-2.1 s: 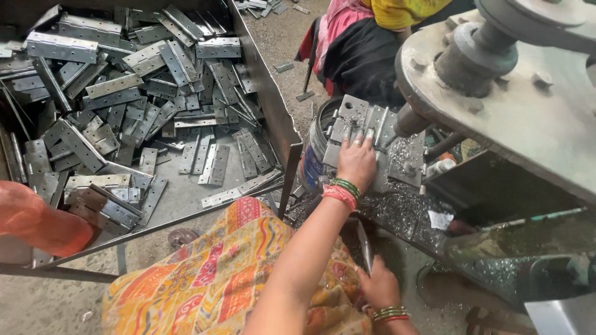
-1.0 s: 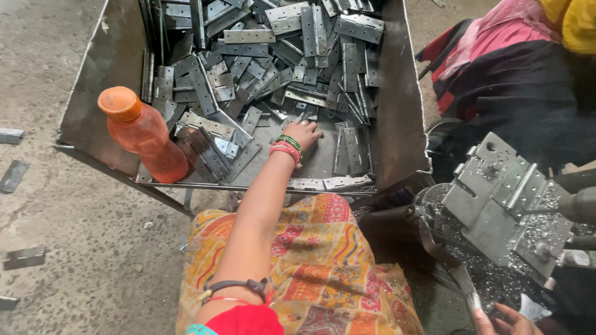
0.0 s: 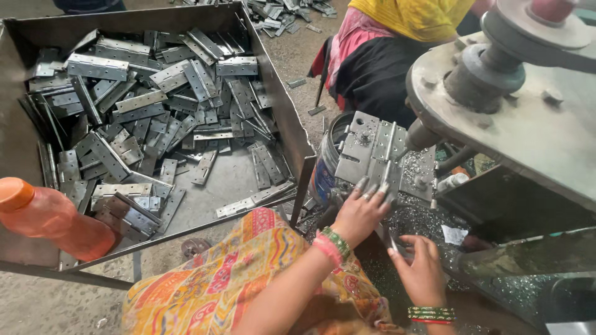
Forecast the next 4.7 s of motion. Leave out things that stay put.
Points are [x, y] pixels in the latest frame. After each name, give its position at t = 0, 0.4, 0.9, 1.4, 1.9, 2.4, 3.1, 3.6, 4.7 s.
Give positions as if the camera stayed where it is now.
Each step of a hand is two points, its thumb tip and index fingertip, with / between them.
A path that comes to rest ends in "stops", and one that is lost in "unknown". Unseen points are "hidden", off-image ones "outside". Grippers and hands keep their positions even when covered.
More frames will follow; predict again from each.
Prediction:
steel hinge: [390, 141] [393, 132] [393, 130] [394, 122] hidden hidden hidden hidden hidden
steel hinge: [384, 179] [388, 171] [387, 171] [386, 159] [388, 154] [391, 144] [390, 144] [391, 193] [382, 176]
metal drill press lever: [389, 242] [384, 248] [381, 251] [383, 244] [385, 244] [385, 245] [371, 260] [395, 259] [390, 257]
left hand: [382, 208]/[392, 193] [383, 198]/[376, 186] [376, 201]/[373, 191] [379, 185]/[377, 178] [382, 183]/[380, 174] [385, 172]/[383, 163] [379, 169]/[378, 162] [379, 219]/[379, 204] [380, 200]/[377, 185]
right hand: [390, 250]/[403, 238] [378, 266]/[400, 251] [372, 275]/[391, 267] [376, 272]/[394, 266] [377, 271]/[398, 268] [377, 271]/[397, 270] [365, 282]/[381, 275] [404, 244]/[423, 233] [398, 250]/[415, 241]

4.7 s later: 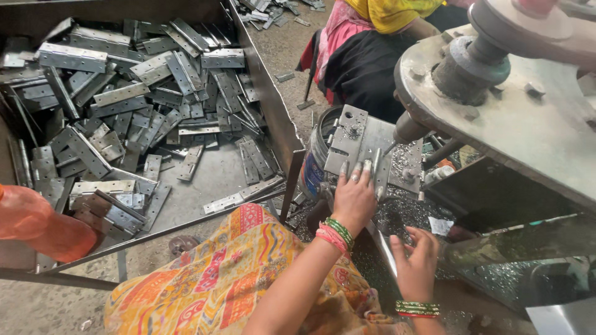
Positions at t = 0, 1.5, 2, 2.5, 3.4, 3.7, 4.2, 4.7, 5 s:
steel hinge: [375, 168] [381, 148] [382, 135] [385, 134] [385, 134] [385, 134] [385, 134] [388, 127] [392, 124]
steel hinge: [190, 163] [190, 163] [190, 163] [190, 163] [195, 161] [252, 146] [378, 171] [384, 165] [383, 163]
metal drill press lever: [385, 249] [380, 240] [377, 238] [382, 246] [391, 235] [379, 222] [386, 229] [385, 233] [372, 247]
left hand: [373, 193]/[370, 178] [375, 173]/[373, 166] [376, 160]/[373, 152] [365, 171]/[367, 166] [202, 171]/[203, 170] [249, 175]/[248, 161] [382, 201]/[366, 179] [376, 189]/[373, 175] [372, 180]/[369, 172]
right hand: [392, 243]/[409, 233] [374, 263]/[391, 253] [370, 261]/[393, 256] [376, 266]/[391, 260] [392, 226]/[404, 215] [387, 240]/[399, 226] [389, 242]/[401, 229] [382, 246]/[395, 232] [364, 268]/[383, 254]

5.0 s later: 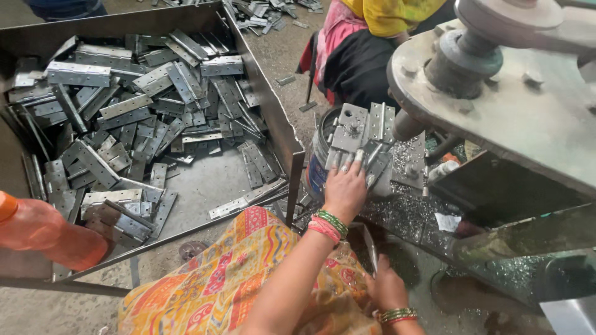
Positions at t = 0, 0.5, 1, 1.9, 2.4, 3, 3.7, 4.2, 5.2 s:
steel hinge: [373, 163] [372, 156] [375, 141] [372, 152] [382, 174] [372, 170] [371, 154] [376, 143] [373, 135]
metal drill press lever: [370, 248] [371, 252] [369, 247] [377, 228] [388, 248] [385, 242] [377, 233] [377, 230] [376, 237]
left hand: [364, 180]/[361, 173] [371, 175]/[365, 165] [370, 165]/[369, 157] [369, 187]/[367, 180] [394, 185]/[391, 183] [373, 190]/[363, 176] [369, 174]/[364, 162] [370, 172]/[368, 163] [368, 164]/[365, 153]
right hand: [363, 270]/[381, 254] [363, 274]/[383, 259] [363, 270]/[380, 262] [385, 239]/[403, 227] [398, 234]/[420, 224] [394, 235]/[413, 223] [371, 258]/[389, 250] [373, 258]/[393, 255] [368, 264]/[391, 255]

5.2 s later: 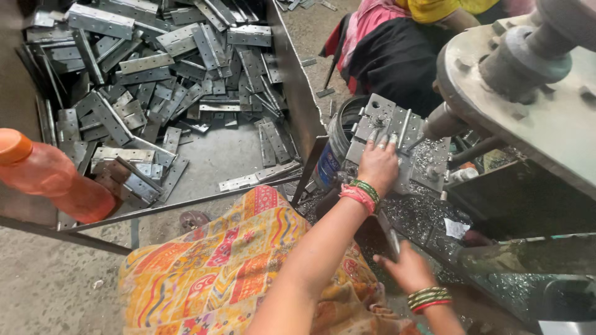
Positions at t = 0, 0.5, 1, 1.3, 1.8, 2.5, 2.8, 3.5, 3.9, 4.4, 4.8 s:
steel hinge: [403, 129] [409, 125] [409, 125] [409, 125] [409, 125] [409, 125] [415, 125] [415, 109] hidden hidden hidden
steel hinge: hidden hidden hidden hidden [239, 153] [386, 156] [408, 162] [407, 142] [410, 144] [410, 132] [414, 125]
steel hinge: [272, 142] [272, 142] [284, 132] [257, 138] [258, 145] stops
steel hinge: hidden hidden hidden [267, 156] [258, 157] [237, 170] stops
metal drill press lever: [387, 233] [395, 240] [406, 234] [404, 233] [400, 228] [398, 232] [400, 227] [392, 226] [391, 229] [390, 228] [387, 241]
left hand: [395, 157]/[392, 146] [365, 146]/[367, 137] [287, 134]/[293, 133] [256, 148]/[263, 141] [242, 159]/[244, 157] [394, 176]/[375, 158] [405, 182]/[396, 167] [403, 165]/[396, 153] [397, 169]/[395, 163] [394, 162]/[393, 155] [398, 154]/[397, 152]
right hand: [376, 257]/[400, 252] [384, 253]/[401, 253] [402, 251]/[420, 239] [398, 247]/[417, 241] [393, 242]/[411, 235] [389, 245]/[405, 238] [389, 244]/[414, 242] [382, 250]/[401, 247] [383, 250]/[402, 247] [383, 249]/[403, 248] [376, 258]/[394, 256]

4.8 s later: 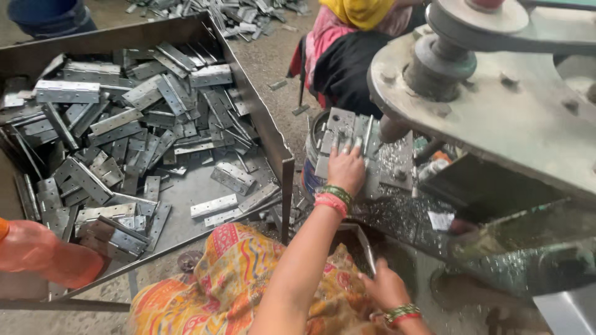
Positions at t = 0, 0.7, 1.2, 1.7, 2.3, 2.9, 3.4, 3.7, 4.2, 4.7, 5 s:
steel hinge: [367, 136] [380, 175] [366, 174] [366, 168] [364, 155] [367, 147] [365, 135] stops
steel hinge: [233, 178] [233, 178] [233, 178] [233, 178] [233, 178] [233, 178] [233, 178] [233, 178] [226, 173] [244, 178] [294, 182]
metal drill press lever: [366, 251] [382, 250] [380, 249] [367, 251] [371, 240] [372, 240] [371, 238] [368, 252] [379, 234] [367, 229] [369, 229]
left hand: [359, 165]/[359, 163] [384, 192]/[383, 187] [364, 199]/[357, 182] [366, 189]/[357, 178] [359, 185]/[358, 175] [360, 179]/[359, 168] [359, 169]/[358, 164] [357, 176]/[354, 172] [238, 177]/[213, 158] [245, 179]/[245, 166] [294, 208]/[297, 202]
right hand: [359, 270]/[377, 265] [393, 239]/[411, 228] [392, 240]/[408, 228] [360, 273]/[380, 261] [365, 265]/[385, 255] [364, 267]/[384, 260] [367, 264]/[387, 257] [361, 278]/[378, 274] [394, 249]/[409, 237] [380, 243]/[394, 226] [377, 239]/[390, 224]

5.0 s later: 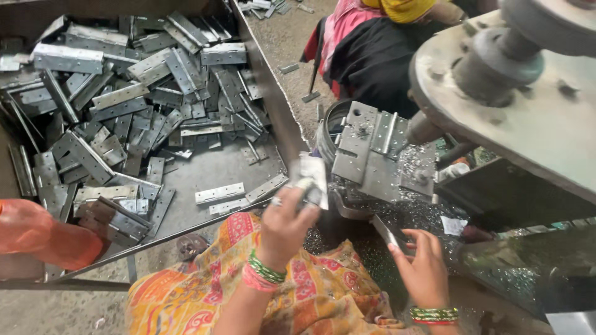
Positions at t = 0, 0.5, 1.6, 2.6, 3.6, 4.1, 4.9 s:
steel hinge: [310, 181] [386, 179] [381, 161] [385, 152] [397, 206] [357, 167] [381, 173]
metal drill press lever: [386, 234] [393, 246] [378, 249] [375, 253] [396, 260] [396, 260] [377, 251]
left hand: [311, 211]/[316, 206] [386, 205]/[376, 190] [375, 188]/[372, 182] [379, 179]/[374, 175] [383, 219]/[386, 214] [366, 185]/[357, 176] [376, 196]/[373, 179]
right hand: [393, 246]/[407, 231] [396, 251]/[409, 238] [371, 272]/[392, 263] [367, 273]/[389, 263] [416, 245]/[439, 234] [414, 247]/[436, 236] [370, 274]/[392, 258]

